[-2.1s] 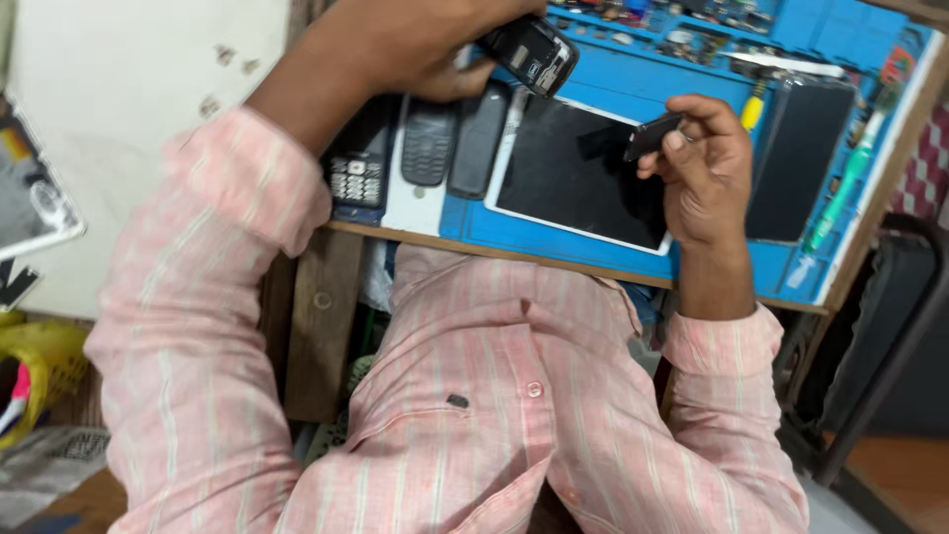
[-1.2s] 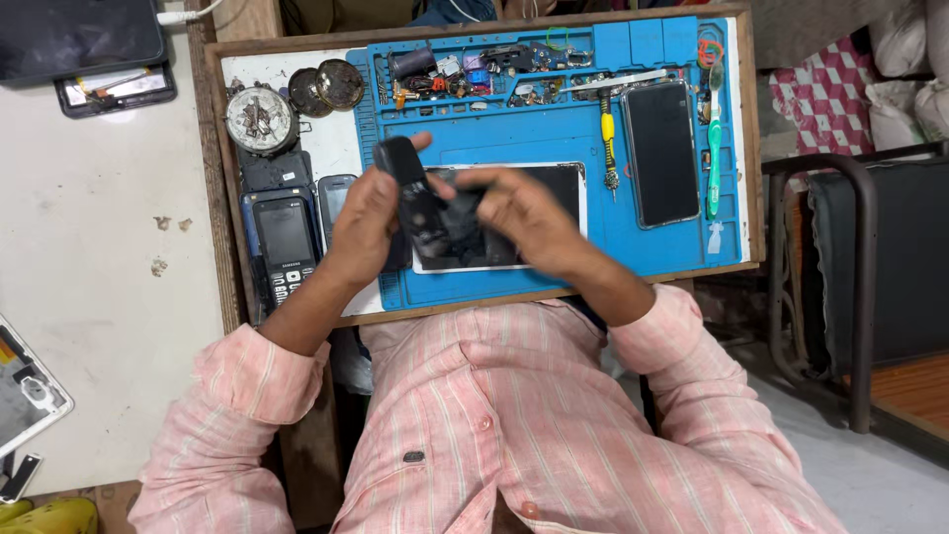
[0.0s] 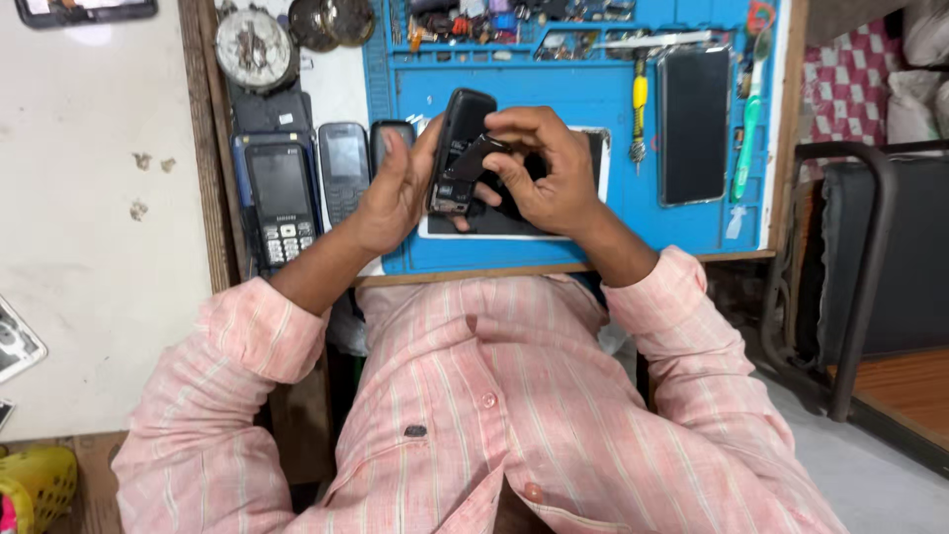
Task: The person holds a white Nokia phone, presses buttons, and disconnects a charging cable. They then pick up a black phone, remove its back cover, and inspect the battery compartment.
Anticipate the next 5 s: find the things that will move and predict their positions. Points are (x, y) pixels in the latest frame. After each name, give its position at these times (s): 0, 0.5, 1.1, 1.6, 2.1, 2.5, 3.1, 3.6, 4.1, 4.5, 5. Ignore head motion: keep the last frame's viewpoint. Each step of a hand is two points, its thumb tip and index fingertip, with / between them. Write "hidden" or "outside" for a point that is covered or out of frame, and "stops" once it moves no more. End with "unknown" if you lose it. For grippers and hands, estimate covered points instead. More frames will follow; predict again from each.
black keypad phone: (460, 151) (452, 136) (459, 117) (487, 125) (520, 122) (521, 118) (513, 122) (507, 130) (494, 127) stops
black phone battery: (473, 160) (454, 157) hidden hidden hidden hidden hidden hidden hidden hidden hidden
black phone back cover: (391, 160) (391, 160) (391, 160) (391, 160) (391, 160) (391, 160) (391, 174) (421, 160) (437, 151) (442, 143) (464, 145)
left hand: (379, 135)/(472, 106) (392, 122)/(452, 78) (460, 159)/(423, 48) (465, 165)/(455, 69) (441, 149)/(430, 61) (408, 191)/(403, 101) (403, 200)/(388, 111) (389, 103)/(363, 56) (396, 108)/(378, 84) (395, 112)/(382, 76) (399, 119)/(388, 72)
right hand: (488, 159)/(497, 118) (442, 199)/(461, 126) (480, 169)/(480, 127) (502, 154)/(497, 141) (532, 149)/(513, 124) (536, 142)/(522, 127) (533, 145)/(526, 137) (529, 150)/(525, 142) (520, 146)/(517, 139) stops

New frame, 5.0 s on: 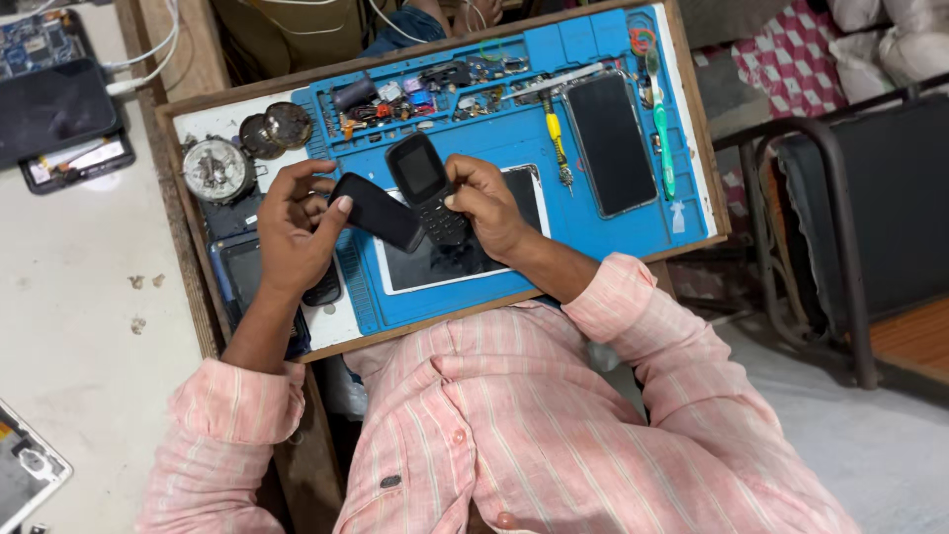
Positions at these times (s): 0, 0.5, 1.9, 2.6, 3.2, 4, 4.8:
black keypad phone: (427, 190) (426, 186) (423, 189) (425, 183) (406, 187) (417, 201) (416, 203)
black phone back cover: (377, 212) (415, 203) (377, 211) (342, 208) (333, 212) (350, 204) (343, 212)
left hand: (345, 200)/(329, 166) (353, 205)/(335, 163) (362, 229)/(358, 170) (369, 230)/(362, 168) (372, 231)/(363, 168) (373, 229)/(364, 166) (373, 238)/(366, 174)
right hand: (453, 200)/(455, 198) (452, 197)/(458, 195) (448, 197)/(449, 196) (449, 195)/(444, 193) (433, 199)/(423, 196) (440, 208)/(440, 201) (443, 211)/(438, 206)

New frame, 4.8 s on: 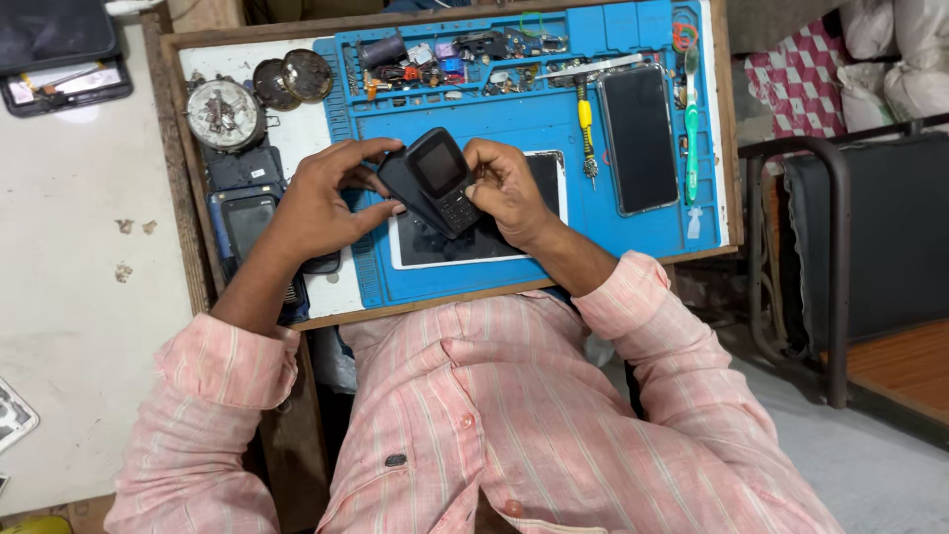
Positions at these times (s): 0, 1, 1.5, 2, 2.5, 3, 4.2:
black keypad phone: (446, 181) (450, 183) (452, 182) (454, 179) (455, 177) (420, 182) (409, 175)
black phone back cover: (415, 190) (408, 180) (409, 180) (412, 178) (411, 177) (408, 171) hidden
left hand: (397, 213)/(399, 144) (390, 200)/(388, 134) (389, 197)/(387, 133) (390, 195)/(387, 133) (392, 195)/(389, 132) (390, 192)/(388, 130) (372, 160)/(372, 130)
right hand: (472, 192)/(469, 186) (471, 194)/(470, 188) (473, 195)/(472, 186) (474, 193)/(472, 185) (478, 191)/(477, 184) (450, 191)/(445, 180) (427, 212)/(422, 157)

